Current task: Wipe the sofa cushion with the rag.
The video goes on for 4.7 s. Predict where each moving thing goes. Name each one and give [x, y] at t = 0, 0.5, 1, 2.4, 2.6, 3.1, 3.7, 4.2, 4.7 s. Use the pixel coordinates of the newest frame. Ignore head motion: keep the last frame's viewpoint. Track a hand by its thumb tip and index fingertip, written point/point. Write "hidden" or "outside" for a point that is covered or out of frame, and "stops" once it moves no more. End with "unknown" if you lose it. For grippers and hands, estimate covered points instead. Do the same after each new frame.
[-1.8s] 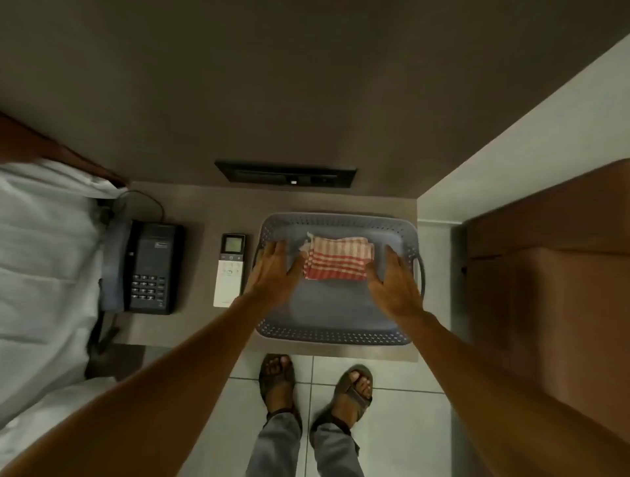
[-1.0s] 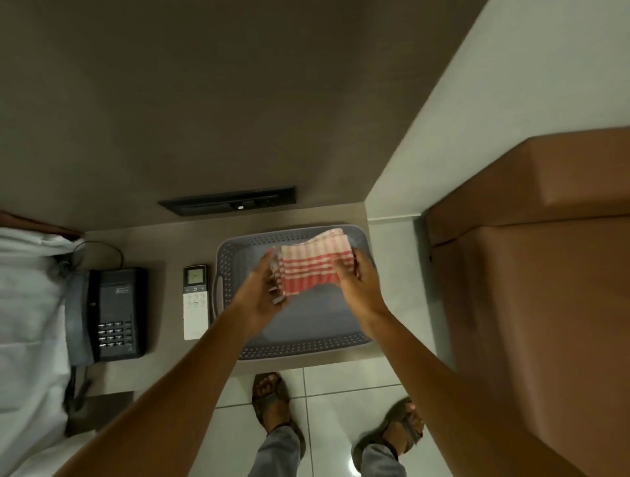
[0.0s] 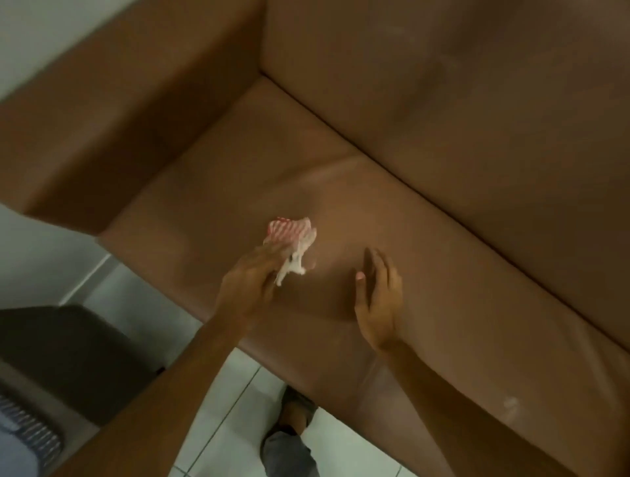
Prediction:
red and white checkered rag: [290, 244] [320, 224] [284, 236] [376, 290] [341, 334] [418, 220] [375, 173] [359, 160] [368, 247]
left hand: [277, 275]/[288, 247] [318, 232]/[320, 201] [277, 248]/[285, 219] [377, 301]/[381, 273] [338, 351]/[347, 319] [415, 236]/[430, 207] [388, 181]/[382, 158] [366, 167]/[364, 145] [367, 265]/[380, 241]
right hand: [364, 272]/[375, 250] [382, 269]/[396, 244] [384, 267]/[403, 244] [413, 291]/[424, 261] [415, 290]/[425, 261] [413, 291]/[424, 264] [410, 295]/[424, 266] [408, 296]/[421, 267] [401, 282]/[423, 263]

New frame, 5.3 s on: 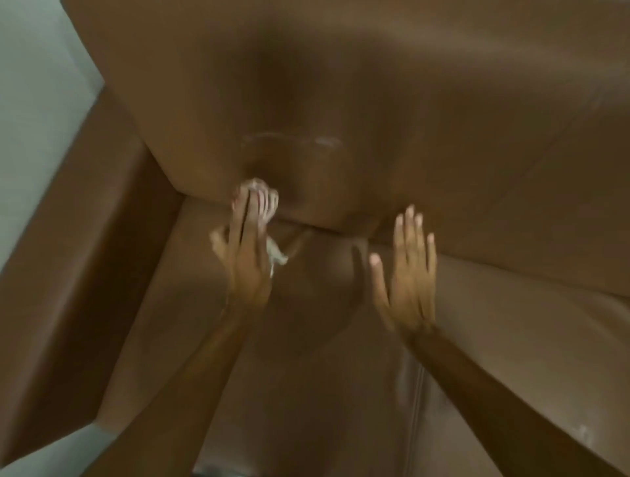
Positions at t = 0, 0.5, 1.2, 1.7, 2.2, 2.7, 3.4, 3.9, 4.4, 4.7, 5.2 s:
red and white checkered rag: [260, 211] [319, 177] [313, 81] [283, 150] [262, 200] [480, 297] [604, 410] [559, 413] [555, 458] outside [618, 377]
left hand: [258, 222]/[256, 192] [332, 191]/[325, 157] [336, 121]/[328, 79] unknown
right hand: [379, 254]/[407, 217] [404, 151]/[455, 109] [400, 154]/[448, 113] unknown

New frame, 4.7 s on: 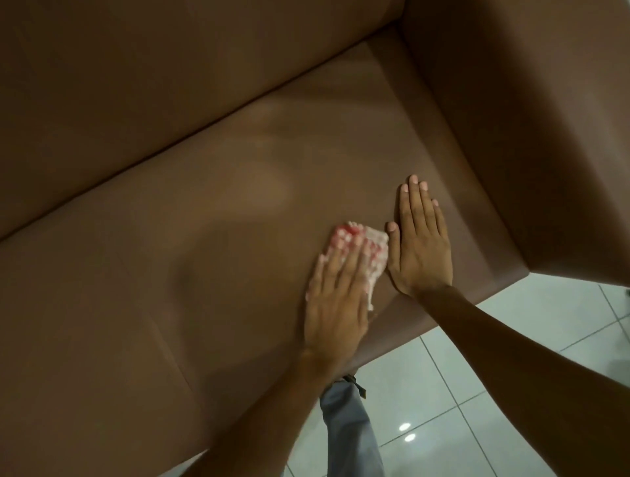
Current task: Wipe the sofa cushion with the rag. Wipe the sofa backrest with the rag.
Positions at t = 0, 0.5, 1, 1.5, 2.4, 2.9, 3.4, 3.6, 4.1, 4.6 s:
red and white checkered rag: [358, 257] [289, 183] [279, 145] [269, 242] [84, 144] outside outside outside outside outside
left hand: [369, 287]/[361, 242] [300, 202]/[284, 164] [298, 170]/[279, 129] [273, 279]/[262, 227] [86, 183]/[61, 135] outside outside [203, 11]/outside outside outside
right hand: [394, 221]/[410, 184] [395, 220]/[411, 183] [397, 222]/[412, 184] [400, 221]/[413, 184] [355, 214]/[377, 170] outside outside outside outside outside

